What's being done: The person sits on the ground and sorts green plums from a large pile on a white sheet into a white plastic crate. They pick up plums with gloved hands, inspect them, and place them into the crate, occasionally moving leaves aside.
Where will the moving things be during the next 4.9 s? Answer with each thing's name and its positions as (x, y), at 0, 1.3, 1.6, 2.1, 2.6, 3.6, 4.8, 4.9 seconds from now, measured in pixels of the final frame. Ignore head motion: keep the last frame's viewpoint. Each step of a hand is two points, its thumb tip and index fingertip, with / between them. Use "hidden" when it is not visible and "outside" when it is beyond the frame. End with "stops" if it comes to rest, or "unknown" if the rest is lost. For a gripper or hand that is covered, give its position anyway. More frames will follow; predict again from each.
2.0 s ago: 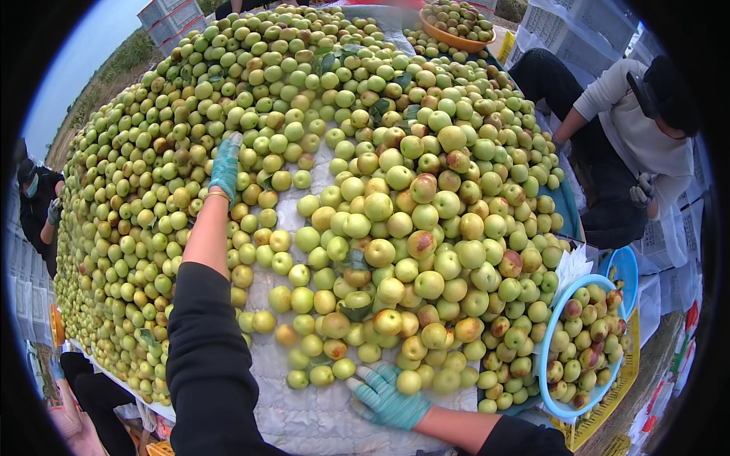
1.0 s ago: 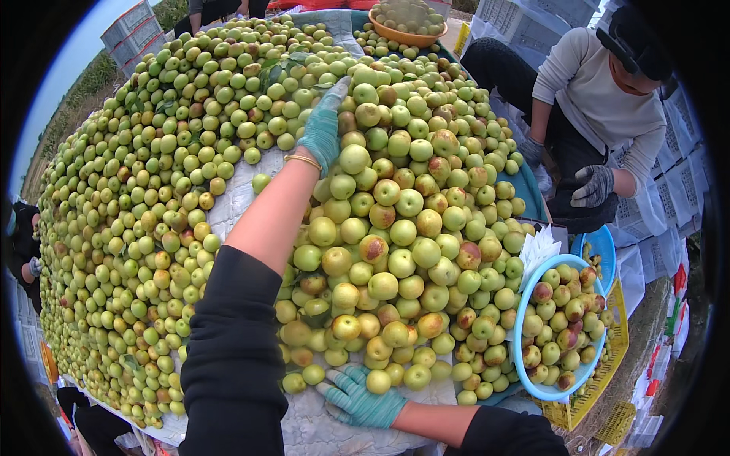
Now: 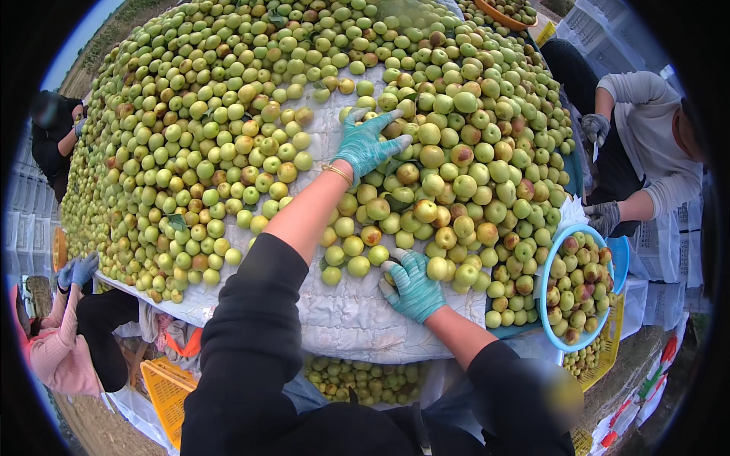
left hand: (409, 145)/(397, 113) (158, 121)/(151, 118) (193, 104)/(193, 97) (262, 80)/(267, 69) (227, 88)/(212, 81) (360, 80)/(355, 70) (361, 319)/(352, 300) (360, 317)/(349, 301)
right hand: (385, 281)/(388, 264) (398, 283)/(398, 258) (399, 287)/(398, 261) (398, 287)/(396, 262) (398, 290)/(394, 269) (378, 292)/(387, 256) (381, 309)/(384, 286) (380, 311)/(381, 290)

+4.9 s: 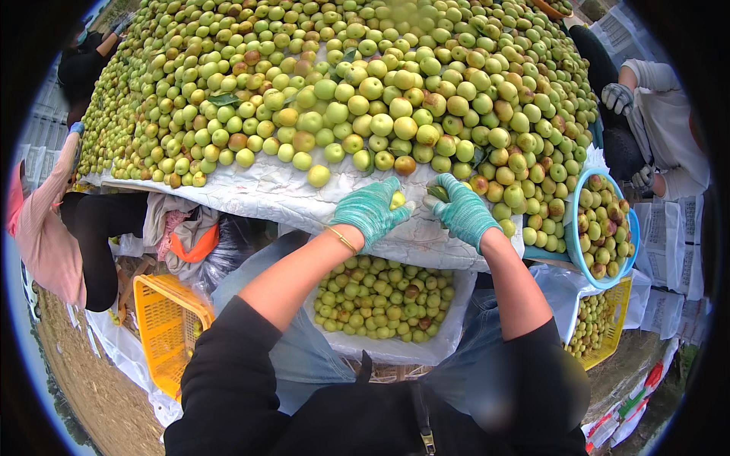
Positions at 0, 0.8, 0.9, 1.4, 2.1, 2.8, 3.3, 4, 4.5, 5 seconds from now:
handful of yellow plums: hidden hidden hidden hidden hidden (495, 153) (463, 264) (412, 290) (412, 309) (528, 302)
green plum: hidden hidden hidden hidden (361, 154) (366, 172) (334, 236) hidden hidden hidden
left hand: (404, 208)/(392, 194) (319, 188)/(320, 184) (325, 198)/(317, 182) (322, 212)/(313, 190) (356, 182)/(346, 137) (363, 188)/(363, 157) (364, 209)/(356, 212) (398, 309)/(397, 276) (378, 284)/(374, 257) (421, 236)/(427, 215)
right hand: (427, 199)/(428, 184) (544, 286)/(542, 276) (553, 315)/(563, 294) (389, 300)/(390, 283) (579, 308)/(573, 304) (489, 167)/(503, 145) (495, 228)/(452, 229) (428, 259)/(393, 268) (402, 279)/(387, 284) (548, 296)/(533, 273)

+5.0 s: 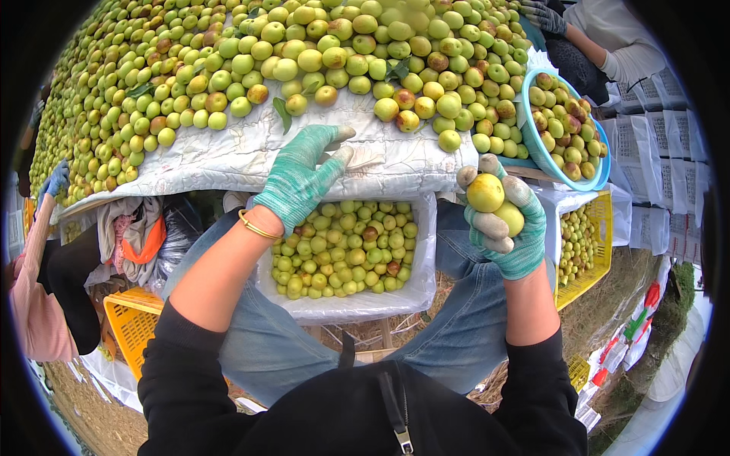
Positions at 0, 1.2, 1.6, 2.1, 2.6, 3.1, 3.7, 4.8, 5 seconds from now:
broad green leaf: (282, 113) (282, 113) (282, 113) (282, 113) (282, 113) (278, 121) (274, 129) stops
handful of red and yellow plums: hidden (318, 189) (287, 224) (285, 203) (288, 208) hidden hidden hidden hidden
handful of yellow plums: hidden (415, 108) (365, 213) (337, 206) (342, 229) hidden hidden hidden hidden
left hand: (347, 156)/(350, 134) (295, 140)/(342, 160) (269, 179)/(312, 195) (299, 219)/(292, 193) (309, 229)/(294, 186) (309, 122)/(304, 103) (341, 117)/(327, 104) (208, 126)/(206, 116) (249, 57)/(241, 46)
right hand: (517, 190)/(491, 166) (425, 119)/(412, 94) (357, 234)/(348, 186) (353, 215)/(315, 207) (346, 229)/(322, 223) (380, 126)/(379, 110) (385, 93)/(376, 96) (390, 188)/(392, 179) (413, 141)/(424, 133)

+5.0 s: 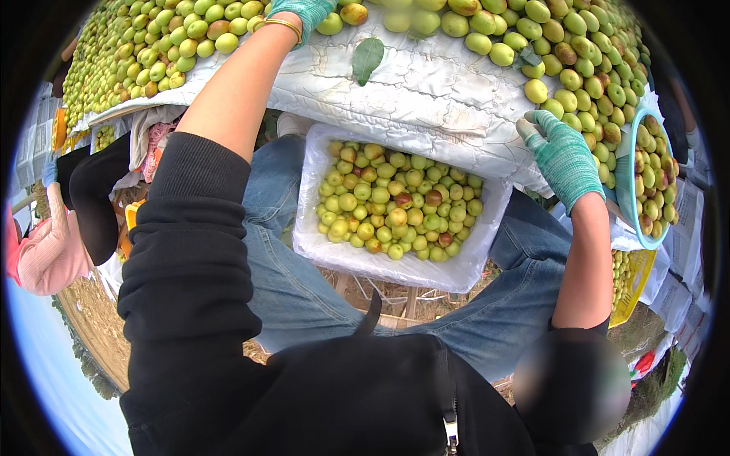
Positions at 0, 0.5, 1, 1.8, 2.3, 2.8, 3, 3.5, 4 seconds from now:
pair of yellow-green plums: hidden hidden hidden (358, 36) (376, 131) (367, 178) (361, 180) (373, 171) (372, 174)
handful of green plums: hidden hidden hidden (487, 94) (455, 169) (420, 185) (413, 199) (456, 170) (658, 319)
left hand: outside (466, 38)/(463, 9) (392, 60)/(399, 31) (360, 48)/(364, 21) (376, 80)/(409, 115) (375, 122)/(407, 162) (370, 127)/(399, 167) (374, 125)/(396, 157) (387, 140)/(397, 157)
right hand: (521, 126)/(531, 120) (481, 105)/(496, 47) (481, 89)/(479, 61) (473, 106)/(476, 70) (462, 134)/(421, 137) (428, 177)/(400, 177) (419, 217)/(396, 180) (452, 172)/(437, 159) (656, 308)/(664, 317)

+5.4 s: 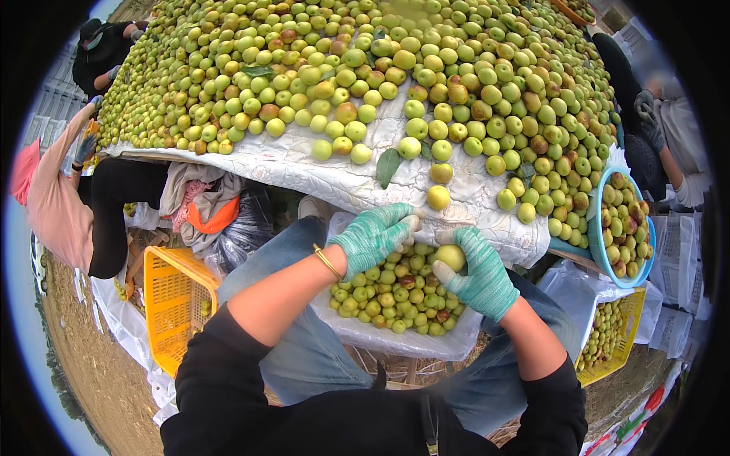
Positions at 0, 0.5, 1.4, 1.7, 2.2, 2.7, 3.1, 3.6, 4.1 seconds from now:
handful of large plums: (449, 259) (465, 229) (449, 218) (440, 232) (462, 201) (460, 191) (462, 195) (475, 203) (463, 200)
pale green plum: (360, 154) (389, 136) (158, 273) hidden hidden hidden hidden hidden hidden
brown-blotched plum: hidden hidden hidden hidden hidden hidden (410, 86) (199, 159) hidden
left hand: (407, 214)/(413, 205) (396, 158)/(389, 126) (174, 271)/(167, 269) (310, 141)/(311, 123) (382, 79)/(371, 55) (438, 120)/(435, 93) (417, 102)/(411, 69) (211, 172)/(199, 147) (397, 62)/(391, 42)
right hand: (433, 267)/(437, 240) (446, 227)/(446, 224) (430, 218)/(433, 215) (437, 199)/(428, 229) (467, 168)/(442, 166) (484, 155)/(451, 161) (486, 160)/(449, 168) (501, 165)/(457, 171) (489, 165)/(451, 174)

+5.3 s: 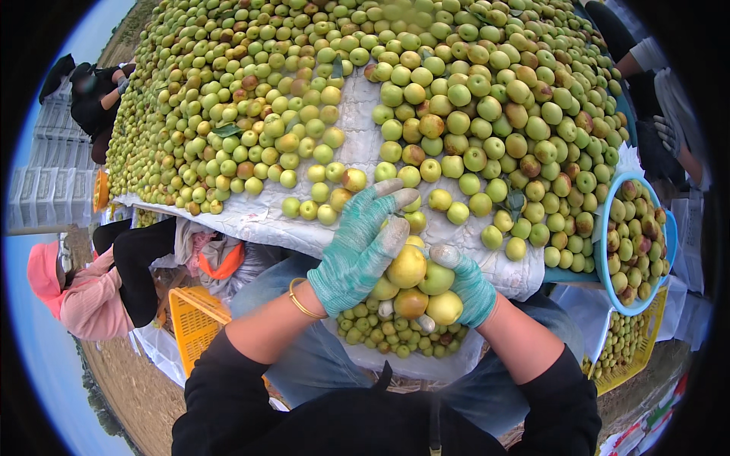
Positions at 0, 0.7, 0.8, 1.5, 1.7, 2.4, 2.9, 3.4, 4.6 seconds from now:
handful of large plums: (417, 285) (424, 322) (421, 324) (456, 307) (501, 263) (585, 356) (598, 361) hidden hidden
red-blotched yellow plum: hidden hidden hidden hidden (422, 122) (573, 365) hidden hidden hidden
left hand: (401, 231)/(402, 189) (340, 196)/(351, 169) (342, 195)/(353, 168) (433, 159)/(444, 144) (439, 137)/(431, 113) (629, 355)/(601, 322) (592, 329)/(580, 298) (367, 250)/(363, 235) (454, 178)/(456, 143)
right hand: (437, 243)/(386, 256) (466, 280)/(382, 291) (462, 283)/(380, 293) (517, 254)/(419, 249) (559, 218)/(485, 202) (610, 362)/(610, 339) (609, 373)/(616, 352) (628, 292)/(628, 275) (507, 124)/(508, 99)

